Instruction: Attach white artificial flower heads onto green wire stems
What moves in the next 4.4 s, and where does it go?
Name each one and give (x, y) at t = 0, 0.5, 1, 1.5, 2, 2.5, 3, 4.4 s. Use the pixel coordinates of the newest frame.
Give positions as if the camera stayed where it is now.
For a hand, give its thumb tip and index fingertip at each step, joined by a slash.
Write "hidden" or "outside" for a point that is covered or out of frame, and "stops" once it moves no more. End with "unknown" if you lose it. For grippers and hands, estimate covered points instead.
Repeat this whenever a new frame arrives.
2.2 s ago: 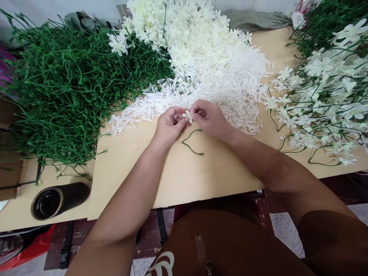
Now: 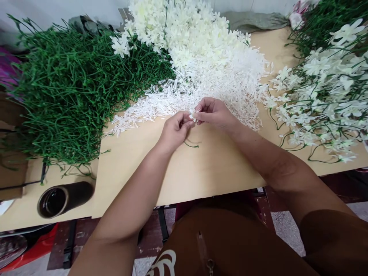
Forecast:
white flower head: (194, 116) (194, 116) (194, 115) (193, 116) (190, 117) (191, 116) (190, 118) (193, 124)
left hand: (194, 123)/(192, 122) (194, 116)/(188, 119) (194, 114)/(187, 121) (191, 117)/(187, 122) (188, 119)/(186, 123) (188, 119)/(186, 123) (190, 118)/(186, 123) (194, 123)/(189, 128)
right hand: (189, 118)/(198, 112) (194, 114)/(199, 112) (192, 113)/(199, 111) (192, 115)/(197, 112) (193, 119)/(196, 118) (191, 118)/(193, 113) (189, 120)/(195, 116) (187, 130)/(196, 122)

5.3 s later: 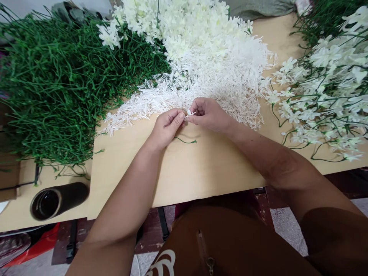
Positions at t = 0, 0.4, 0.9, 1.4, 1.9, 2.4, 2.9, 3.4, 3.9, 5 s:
green wire stem: (176, 137) (176, 139) (176, 138) (177, 136) (178, 136) (178, 135) (178, 136) (179, 130) stops
left hand: (191, 114)/(185, 123) (191, 114)/(185, 123) (190, 112)/(183, 120) (188, 112)/(179, 119) (188, 111)/(179, 120) (189, 113)/(183, 116) (188, 110)/(180, 117) (193, 112)/(182, 116) (191, 112)/(181, 119) (189, 116)/(181, 121)
right hand: (184, 121)/(192, 115) (184, 121)/(191, 115) (184, 124)/(188, 115) (181, 121)/(187, 113) (186, 118)/(190, 114) (187, 113)/(194, 109) (186, 114)/(193, 110) (183, 114)/(192, 110) (180, 116)/(190, 113) (186, 121)/(188, 117)

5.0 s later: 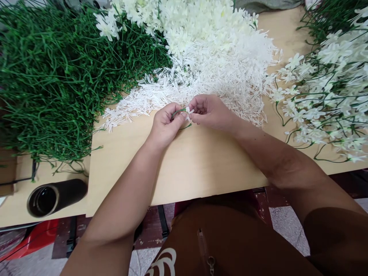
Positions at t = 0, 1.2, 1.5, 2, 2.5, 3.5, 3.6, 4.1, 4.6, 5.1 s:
green wire stem: (181, 128) (178, 128) (179, 128) (180, 129) (176, 130) (175, 134) (175, 134) (176, 135) stops
left hand: (190, 113)/(182, 118) (187, 112)/(178, 116) (189, 113)/(180, 117) (193, 112)/(184, 119) (187, 104)/(178, 122) (188, 101)/(178, 122) (189, 102)/(178, 122) (188, 107)/(180, 123) (193, 109)/(182, 122) (190, 101)/(181, 120)

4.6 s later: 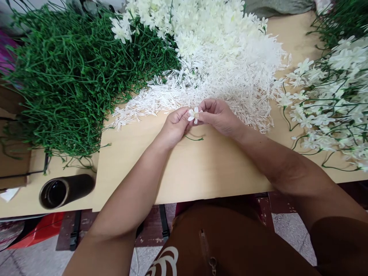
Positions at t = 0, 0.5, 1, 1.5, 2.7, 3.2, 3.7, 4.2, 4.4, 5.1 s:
green wire stem: (185, 136) (185, 135) (186, 135) (188, 134) (189, 133) (187, 133) (184, 134) (186, 134) (186, 134) (190, 110)
white flower head: (194, 115) (197, 114) (197, 116) (196, 115) (197, 116) (197, 112) (195, 114) (195, 116) (195, 115) (208, 105)
left hand: (202, 111)/(189, 123) (199, 103)/(188, 121) (200, 106)/(188, 123) (199, 104)/(189, 121) (201, 109)/(189, 123) (200, 105)/(190, 120) (199, 107)/(187, 120) (202, 109)/(188, 123) (202, 109)/(188, 124) (202, 124)/(201, 103)
right hand: (190, 119)/(199, 116) (194, 114)/(198, 114) (192, 116)/(200, 115) (192, 115)/(200, 114) (190, 117)/(201, 116) (194, 113)/(199, 114) (197, 116)/(197, 115) (187, 116)/(199, 115) (187, 117)/(201, 116) (210, 98)/(221, 99)

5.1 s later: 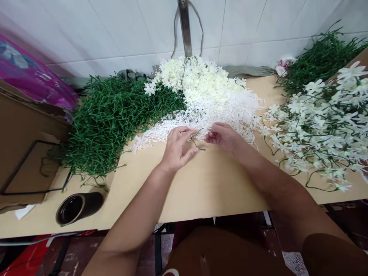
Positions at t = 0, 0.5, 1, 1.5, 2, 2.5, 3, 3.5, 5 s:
green wire stem: (191, 139) (198, 145) (196, 160) (198, 162) (198, 161) (198, 161) (196, 162) (196, 160) (195, 153)
white flower head: (204, 135) (211, 136) (216, 158) (218, 157) (218, 156) (218, 156) (215, 157) (215, 154) hidden
white flower head: hidden hidden hidden hidden hidden (195, 94) (186, 132) (190, 134) (192, 136)
left hand: (200, 148)/(199, 134) (197, 138)/(198, 145) (202, 145)/(203, 151) (203, 147)/(203, 150) (199, 144)/(202, 146) (198, 142)/(201, 144) (186, 128)/(186, 135) (191, 132)/(186, 140) (194, 134)/(188, 141)
right hand: (205, 130)/(214, 131) (207, 116)/(213, 122) (191, 117)/(188, 116) (201, 104)/(204, 104) (191, 100)/(190, 100) (194, 96)/(192, 99) (188, 133)/(189, 138) (188, 131)/(189, 132) (191, 131)/(193, 136)

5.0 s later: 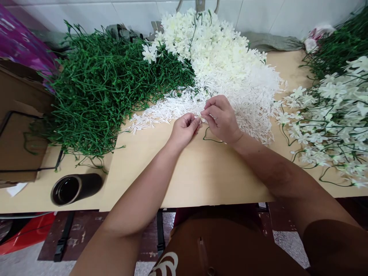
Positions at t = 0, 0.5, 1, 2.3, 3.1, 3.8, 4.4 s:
green wire stem: (204, 138) (204, 137) (203, 137) (194, 145) stops
white flower head: hidden (226, 142) (225, 143) (206, 153) stops
white flower head: (202, 118) (199, 118) (199, 120) (212, 127) (213, 126) (210, 129) (209, 134)
left hand: (205, 116)/(197, 124) (204, 116)/(197, 123) (205, 116)/(195, 124) (207, 128)/(208, 127) (215, 127)/(206, 130) (210, 126)/(203, 131) (214, 131)/(200, 136)
right hand: (203, 112)/(203, 119) (201, 116)/(202, 119) (202, 117)/(201, 120) (213, 128)/(215, 125) (211, 127)/(215, 124) (205, 134)/(213, 129) (203, 139)/(211, 135)

